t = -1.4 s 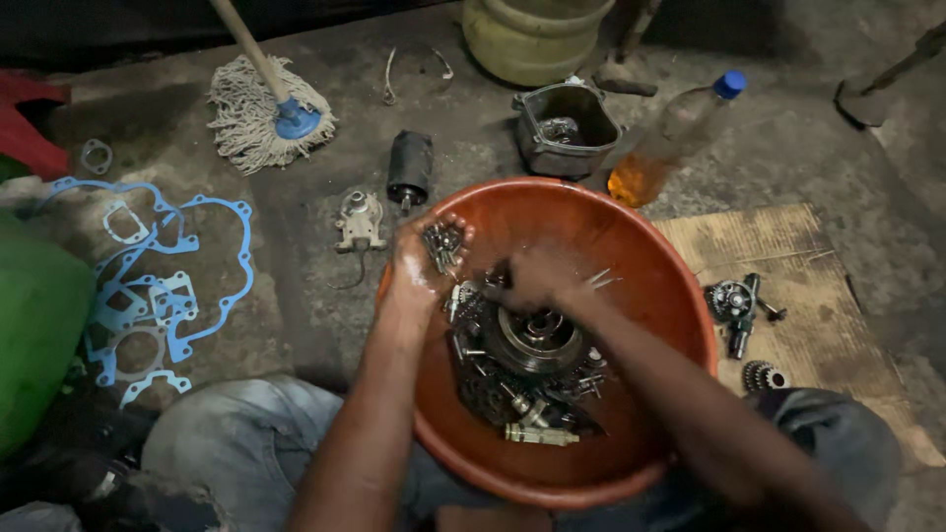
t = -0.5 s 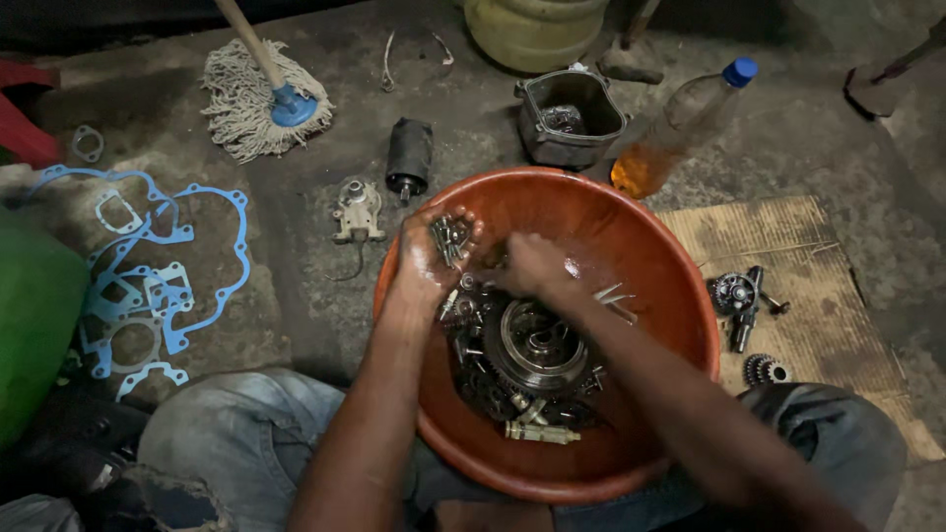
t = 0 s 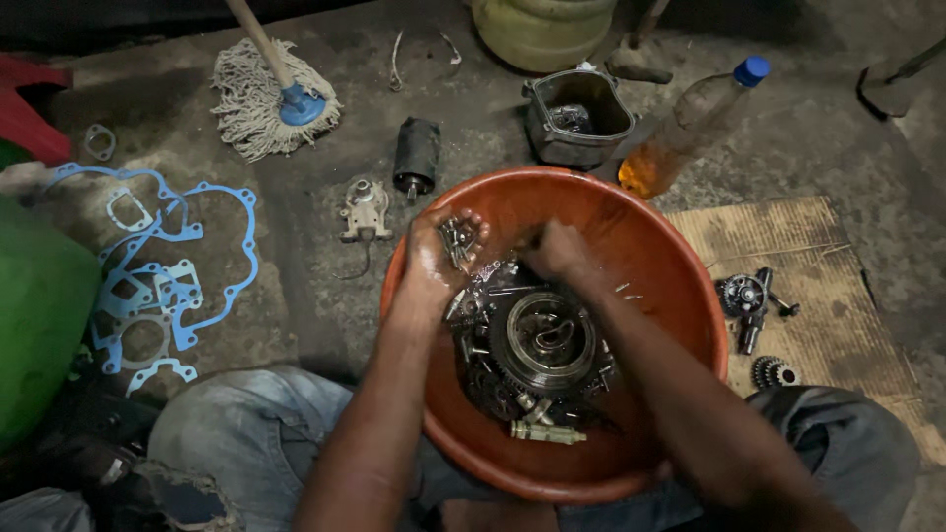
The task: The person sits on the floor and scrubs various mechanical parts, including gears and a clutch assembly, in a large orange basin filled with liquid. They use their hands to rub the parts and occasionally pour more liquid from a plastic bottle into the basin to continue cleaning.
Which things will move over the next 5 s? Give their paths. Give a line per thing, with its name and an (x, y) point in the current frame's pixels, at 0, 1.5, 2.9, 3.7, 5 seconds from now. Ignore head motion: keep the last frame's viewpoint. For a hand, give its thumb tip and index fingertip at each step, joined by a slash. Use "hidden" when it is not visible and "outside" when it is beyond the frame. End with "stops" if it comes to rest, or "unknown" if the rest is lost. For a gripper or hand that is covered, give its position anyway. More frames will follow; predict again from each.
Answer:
handful of metal bolts and small parts: (458, 242) (473, 247) (463, 242) (470, 250) (491, 254)
left hand: (445, 208)/(461, 212) (473, 212)/(481, 222) (454, 200)/(462, 216) (460, 213)/(469, 220) (489, 215)/(523, 214)
right hand: (515, 251)/(520, 242) (553, 229)/(564, 225) (533, 273)/(551, 265) (533, 255)/(522, 239) (549, 253)/(562, 262)

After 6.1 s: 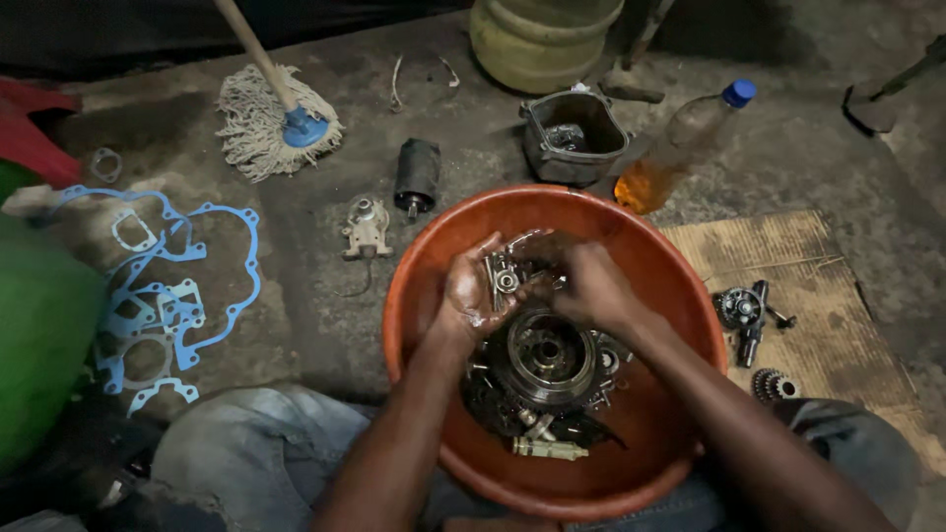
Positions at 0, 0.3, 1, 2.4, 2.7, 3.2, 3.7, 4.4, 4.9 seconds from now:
handful of metal bolts and small parts: (503, 278) (513, 277) (510, 278) (510, 278) (507, 276) (477, 264) (475, 259) stops
left hand: (497, 234)/(537, 236) (498, 237)/(536, 239) (492, 243)/(533, 238) (494, 242)/(535, 232) (491, 244)/(532, 234) (464, 234)/(493, 224) (460, 231)/(491, 221) (453, 234)/(482, 227) (454, 235)/(486, 226)
right hand: (529, 294)/(519, 253) (548, 267)/(541, 244) (560, 244)/(547, 239) (562, 243)/(549, 236) (561, 264)/(545, 236) (569, 256)/(577, 261) (539, 302)/(541, 294) (627, 291)/(619, 285) (545, 271)/(556, 276)

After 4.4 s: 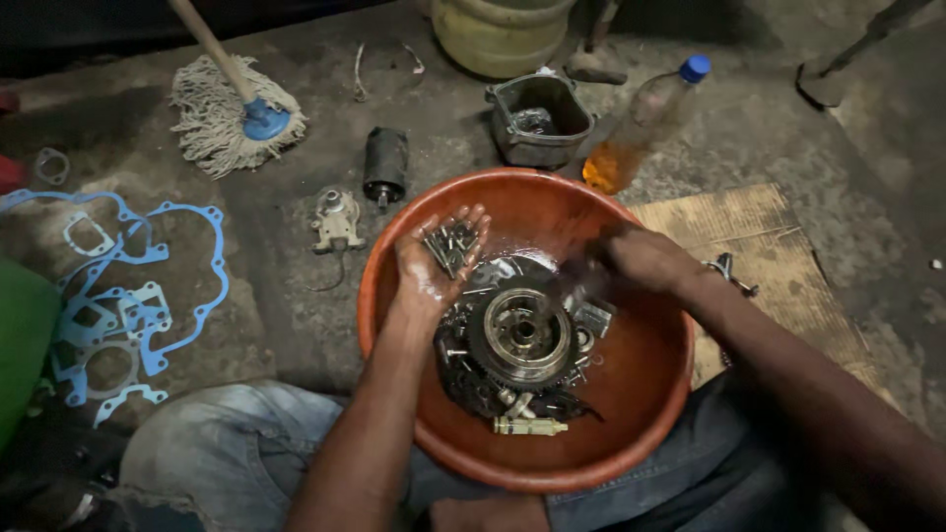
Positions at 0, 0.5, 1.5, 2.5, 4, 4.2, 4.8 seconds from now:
clear plastic bottle with blue cap: (641, 127) (641, 127) (641, 127) (641, 127) (641, 127) (662, 132) (670, 134)
handful of metal bolts and small parts: (449, 247) (451, 245) (500, 262) (541, 244) (481, 262) (480, 260) (492, 271)
left hand: (433, 217)/(462, 209) (434, 218)/(466, 207) (491, 230)/(516, 231) (523, 226)/(539, 238) (466, 233)/(491, 223) (464, 231)/(489, 224) (478, 234)/(510, 233)
right hand: (608, 268)/(600, 263) (527, 253)/(538, 258) (497, 233)/(505, 208) (547, 216)/(529, 241) (684, 152)/(641, 159) (705, 125)/(647, 124) (664, 157)/(650, 143)

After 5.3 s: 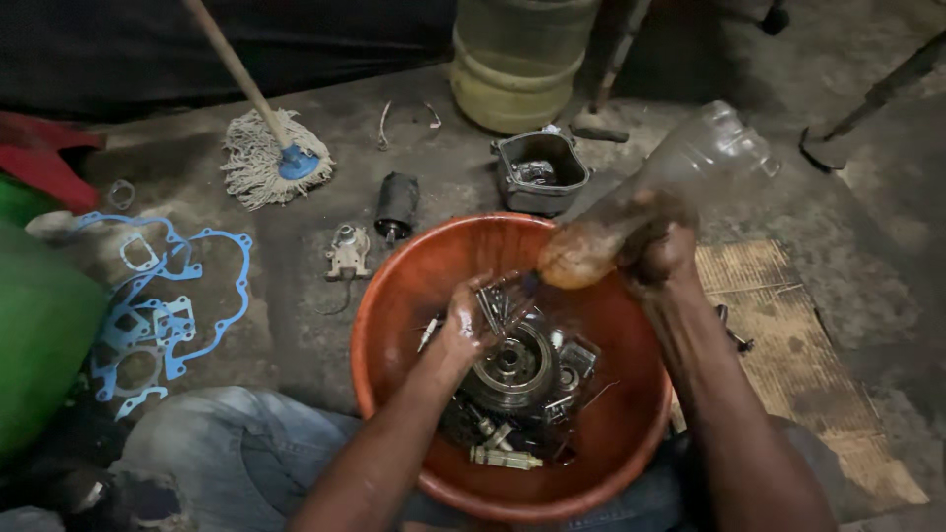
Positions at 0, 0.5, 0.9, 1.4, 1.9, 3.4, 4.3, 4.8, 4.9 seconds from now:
clear plastic bottle with blue cap: (650, 199) (651, 203) (644, 206) (652, 207) (658, 199) (683, 188) (673, 190) (669, 191) (664, 192)
handful of metal bolts and small parts: (494, 307) (508, 311) (506, 305) (507, 299) (507, 306) (504, 307) (504, 298) (516, 308) (520, 311)
left hand: (486, 274)/(508, 279) (508, 269)/(524, 278) (497, 266)/(518, 273) (499, 265)/(509, 276) (516, 261)/(520, 276) (509, 268)/(526, 271) (506, 264)/(515, 257) (518, 275)/(529, 282) (526, 275)/(531, 284)
right hand: (642, 191)/(630, 193) (635, 203)/(630, 199) (649, 200)/(641, 191) (650, 200)/(645, 196) (668, 195)/(653, 183) (677, 180)/(665, 177) (656, 189)/(660, 179) (700, 192)/(666, 181) (699, 192)/(663, 178)

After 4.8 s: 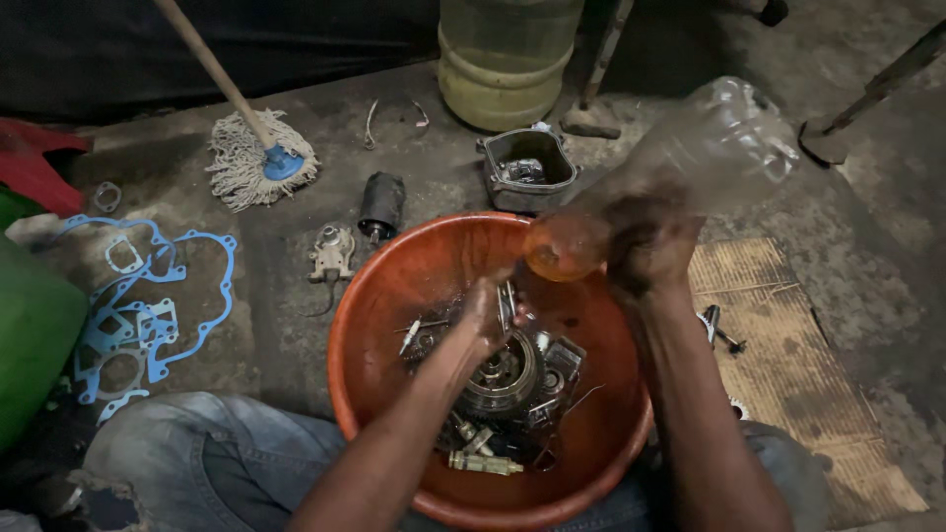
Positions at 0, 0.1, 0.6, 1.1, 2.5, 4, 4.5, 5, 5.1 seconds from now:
clear plastic bottle with blue cap: (656, 183) (651, 185) (647, 186) (653, 184) (651, 211) (633, 190) stops
handful of metal bolts and small parts: (506, 304) (509, 307) (514, 305) (520, 301) (523, 267) (487, 268) (607, 266) (673, 277) (675, 282)
left hand: (508, 271)/(519, 278) (515, 271)/(521, 280) (515, 270)/(523, 280) (508, 264)/(534, 266) (528, 226)/(532, 257) (512, 252)/(504, 265) (638, 249)/(626, 263) (690, 274)/(664, 258) (690, 279)/(669, 272)
right hand: (687, 185)/(653, 173) (686, 184)/(650, 171) (659, 185)/(647, 171) (644, 186)/(640, 170) (680, 205)/(673, 201) (556, 292)/(558, 277) (722, 240)/(721, 246) (710, 257)/(715, 260) (715, 257)/(717, 259)

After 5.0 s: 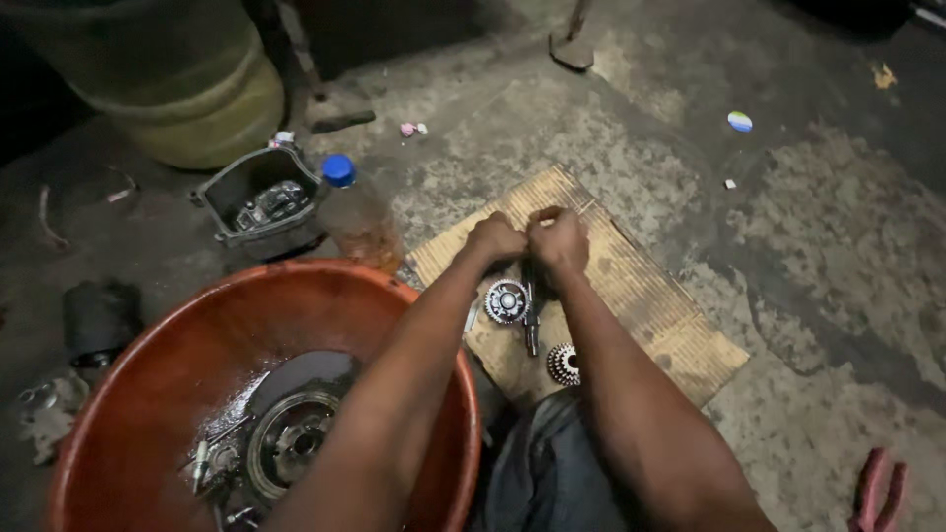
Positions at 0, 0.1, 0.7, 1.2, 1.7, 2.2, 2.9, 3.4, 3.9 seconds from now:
clear plastic bottle with blue cap: (359, 219) (359, 219) (359, 219) (359, 219) (359, 219) (359, 219) (392, 221) (327, 216) (358, 191)
handful of metal bolts and small parts: (511, 250) (515, 253) (496, 280) stops
left hand: (528, 239)/(504, 229) (531, 243)/(513, 241) (453, 264)/(459, 270) (409, 337)/(395, 306) (401, 346)/(410, 323) (389, 293)/(383, 283) (343, 312)/(350, 299) stops
right hand: (531, 222)/(540, 221) (537, 219)/(542, 219) (538, 216)/(543, 213) (490, 230)/(496, 223) (499, 230)/(504, 226) (462, 202)/(467, 207) (418, 209)/(446, 188) (349, 279)/(387, 177) (360, 261)/(398, 170)

